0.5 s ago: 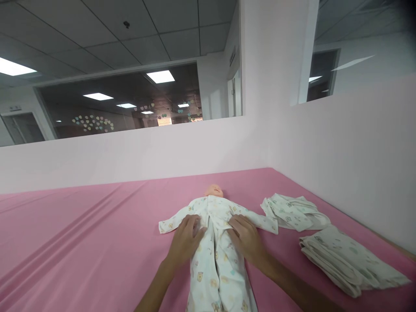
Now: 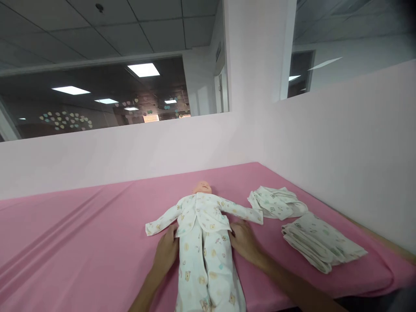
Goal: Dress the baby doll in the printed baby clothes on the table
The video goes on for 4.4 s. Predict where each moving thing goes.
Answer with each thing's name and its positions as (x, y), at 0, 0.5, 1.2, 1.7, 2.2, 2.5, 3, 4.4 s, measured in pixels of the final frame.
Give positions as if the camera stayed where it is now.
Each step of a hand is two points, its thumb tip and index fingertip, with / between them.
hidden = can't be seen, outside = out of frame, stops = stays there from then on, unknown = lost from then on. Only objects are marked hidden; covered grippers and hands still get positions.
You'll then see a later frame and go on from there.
printed baby shirt: (202, 212) (203, 211) (203, 211) (202, 218) (198, 219) (198, 221) stops
left hand: (178, 237)/(182, 232) (178, 231)/(181, 229) (177, 223)/(179, 225) (191, 206)/(194, 207) (192, 198)/(194, 200) (193, 199)/(195, 200) (188, 199)/(183, 208) (190, 204)/(195, 207)
right hand: (229, 228)/(235, 240) (232, 228)/(228, 226) (230, 212)/(226, 217) (195, 197)/(197, 193) (200, 192)/(198, 192) (195, 193)/(194, 194) (199, 189)/(199, 192) (200, 203)/(201, 206)

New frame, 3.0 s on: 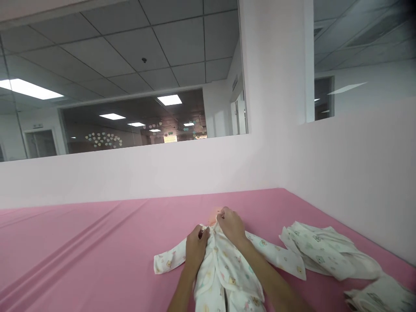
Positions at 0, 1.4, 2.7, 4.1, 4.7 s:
printed baby shirt: (221, 260) (219, 262) (220, 262) (256, 257) (189, 261)
left hand: (208, 227)/(202, 239) (212, 236)/(217, 240) (220, 256)/(215, 257) (167, 246)/(168, 243) (187, 235)/(188, 239)
right hand: (221, 216)/(220, 221) (222, 235)/(224, 240) (231, 246)/(233, 248) (295, 251)/(299, 258) (200, 257)/(194, 240)

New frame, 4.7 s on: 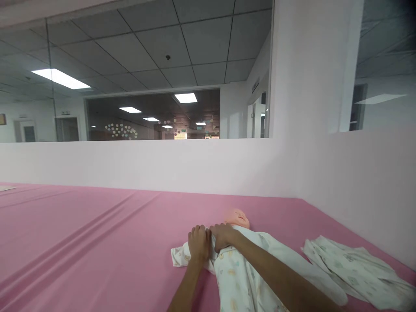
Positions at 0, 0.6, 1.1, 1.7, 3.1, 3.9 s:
baby doll: (239, 247) (242, 250) (243, 252) (246, 249) stops
printed baby shirt: (207, 256) (210, 260) (210, 262) (211, 260) (285, 262) (295, 274)
left hand: (205, 230)/(206, 234) (189, 246)/(190, 248) (188, 242)/(190, 249) (192, 240)/(188, 246) (265, 241)/(271, 239) (292, 256)/(291, 252)
right hand: (219, 254)/(211, 236) (219, 246)/(213, 234) (207, 249)/(205, 246) (201, 238)/(201, 229) (314, 249)/(321, 260) (297, 250)/(299, 254)

